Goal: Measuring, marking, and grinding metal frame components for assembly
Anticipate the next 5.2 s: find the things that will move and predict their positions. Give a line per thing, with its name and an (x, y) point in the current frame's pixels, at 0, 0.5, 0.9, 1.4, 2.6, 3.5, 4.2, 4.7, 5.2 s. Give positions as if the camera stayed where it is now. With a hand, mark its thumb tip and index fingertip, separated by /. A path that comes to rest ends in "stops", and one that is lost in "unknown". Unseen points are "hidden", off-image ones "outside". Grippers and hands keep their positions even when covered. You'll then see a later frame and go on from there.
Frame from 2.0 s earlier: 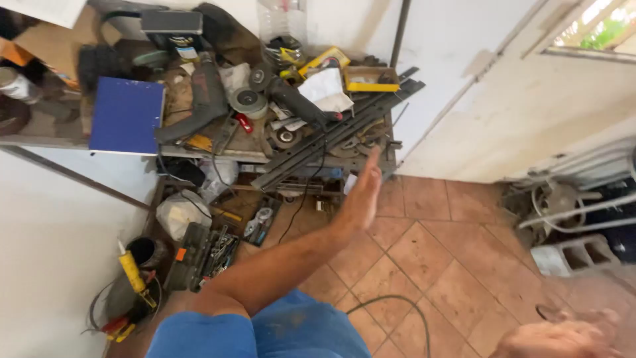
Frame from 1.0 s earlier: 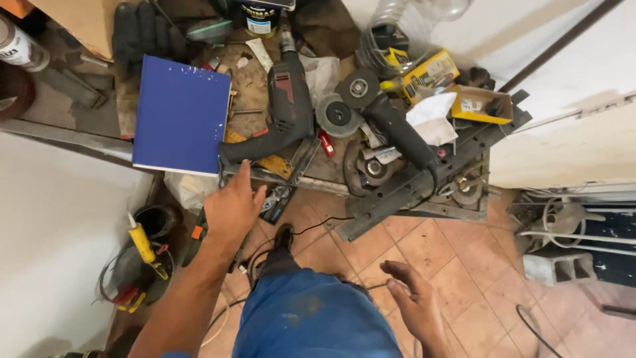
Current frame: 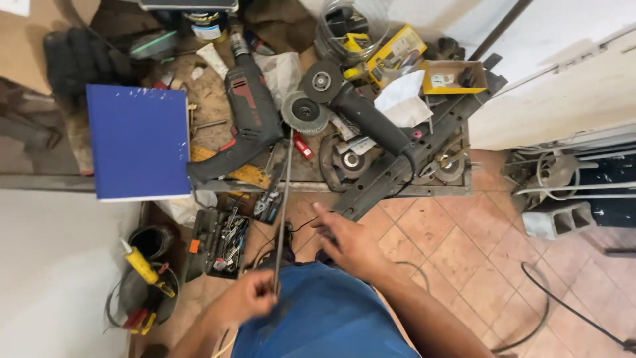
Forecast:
long pointed metal scriber rod: (283, 214) (431, 215) (471, 289) (486, 280) (445, 240) (497, 302) outside outside outside
yellow tape measure: (354, 73) (354, 73) (358, 68) (365, 60) (409, 245) (460, 279) outside outside outside
try square with yellow blade and black handle: (250, 177) (250, 177) (250, 177) (250, 177) (250, 177) (392, 260) outside outside outside
left hand: (275, 301)/(274, 299) (359, 175)/(346, 163) (369, 72)/(363, 70) (380, 70)/(384, 60) (305, 199)/(294, 171) (382, 336)/(389, 274) outside outside outside
right hand: (322, 239)/(313, 207) (431, 211)/(415, 198) (467, 276)/(440, 260) (480, 264)/(456, 244) (426, 235)/(438, 227) (480, 273)/(486, 270) outside outside outside

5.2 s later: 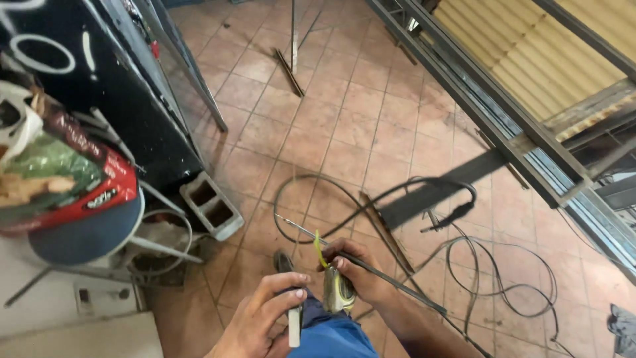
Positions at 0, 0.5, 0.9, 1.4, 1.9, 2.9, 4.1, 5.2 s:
long pointed metal scriber rod: (363, 266) (322, 110) (375, 62) outside outside outside outside outside
yellow tape measure: (337, 289) (306, 126) (354, 65) outside outside outside outside outside
try square with yellow blade and black handle: (295, 293) (285, 74) (321, 2) outside outside stops
left hand: (301, 328)/(306, 293) (275, 91)/(287, 73) (303, 30)/(318, 11) outside outside outside outside outside
right hand: (338, 262)/(324, 254) (311, 104)/(303, 113) (368, 53)/(363, 63) outside outside outside outside outside

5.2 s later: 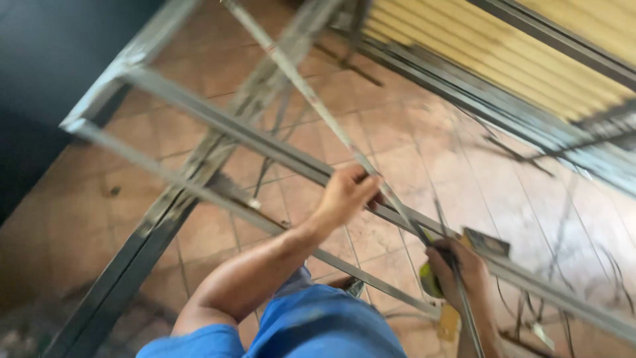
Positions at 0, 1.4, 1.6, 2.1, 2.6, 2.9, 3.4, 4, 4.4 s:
long pointed metal scriber rod: (458, 278) outside outside outside outside outside outside outside outside
yellow tape measure: (432, 278) outside outside outside (602, 355) (607, 357) (588, 357) (614, 350) (612, 344)
left hand: (379, 181)/(382, 192) outside outside (628, 357)/outside (624, 351)/(615, 356) (626, 357)/outside (608, 357)/outside (634, 351)/(624, 357) (629, 343)/(626, 346)
right hand: (429, 253)/(431, 250) outside outside outside outside outside outside outside outside

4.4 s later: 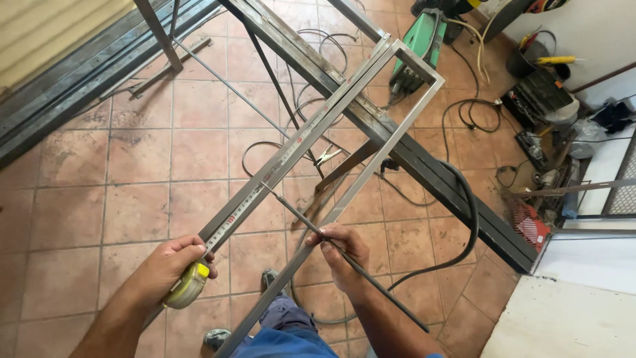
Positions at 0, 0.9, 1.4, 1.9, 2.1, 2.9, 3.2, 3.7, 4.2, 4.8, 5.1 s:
long pointed metal scriber rod: (346, 257) (267, 324) outside outside outside outside outside outside outside outside outside
yellow tape measure: (188, 284) outside outside outside outside outside outside outside outside outside outside
left hand: (205, 249)/(204, 257) outside outside outside outside outside outside outside outside outside outside
right hand: (325, 242)/(323, 235) (238, 315)/(219, 301) outside outside outside outside outside outside outside outside outside

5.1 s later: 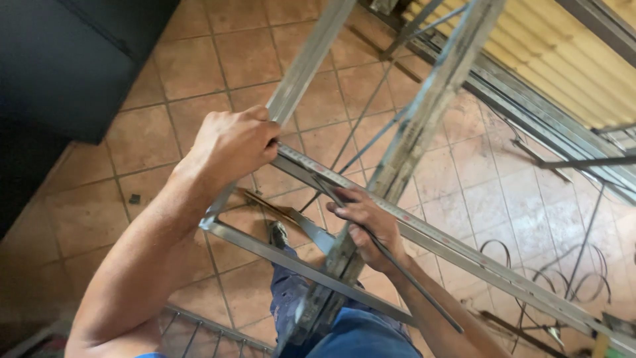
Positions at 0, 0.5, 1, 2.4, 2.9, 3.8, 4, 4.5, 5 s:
long pointed metal scriber rod: (388, 254) (500, 341) outside outside outside (635, 335) outside outside outside
yellow tape measure: (265, 147) (318, 205) (463, 280) (545, 317) (544, 316) (558, 315) (558, 313) (553, 306) (549, 305)
try square with yellow blade and black handle: (602, 344) (602, 344) (602, 344) (614, 353) (591, 342) (593, 342) (594, 343) (600, 345) (603, 345)
left hand: (278, 143)/(266, 144) (338, 198)/(338, 191) (480, 274)/(472, 267) (549, 311)/(549, 306) (547, 306)/(549, 306) (557, 310)/(562, 311) (558, 309)/(561, 310) (558, 304)/(551, 302) (555, 303)/(546, 301)
right hand: (352, 229)/(334, 212) (486, 330)/(467, 301) outside outside (623, 317)/(627, 312) (614, 320)/(619, 309) (614, 320)/(619, 310) (621, 322)/(626, 313) (623, 323)/(629, 313)

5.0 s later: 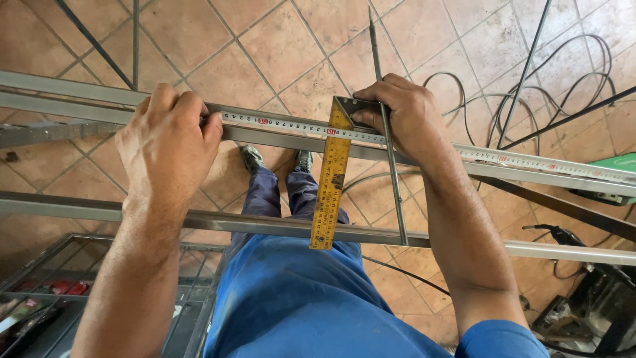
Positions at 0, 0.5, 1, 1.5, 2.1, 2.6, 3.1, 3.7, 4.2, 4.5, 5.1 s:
long pointed metal scriber rod: (387, 127) (385, 127) (384, 128) (379, 128) (379, 127) (380, 127) (393, 35) (346, 31) (338, 31) (341, 17) (347, 14)
yellow tape measure: (204, 122) (203, 123) (211, 135) (301, 219) hidden hidden hidden hidden hidden hidden hidden
try square with yellow blade and black handle: (336, 157) (336, 157) (335, 158) (335, 156) (335, 154) (334, 151) (336, 147) stops
left hand: (217, 116)/(195, 118) (217, 115)/(196, 118) (223, 142)/(207, 126) (318, 222)/(302, 216) (328, 255)/(324, 236) (345, 205)/(336, 158) stops
right hand: (354, 115)/(361, 97) (355, 114)/(361, 98) (353, 117)/(361, 98) (356, 117)/(366, 101) (354, 117)/(364, 99) (354, 112)/(359, 94) (371, 65)/(366, 81) (326, 68)/(332, 79) (321, 53)/(338, 68) (330, 36)/(337, 50) (331, 29)/(341, 44)

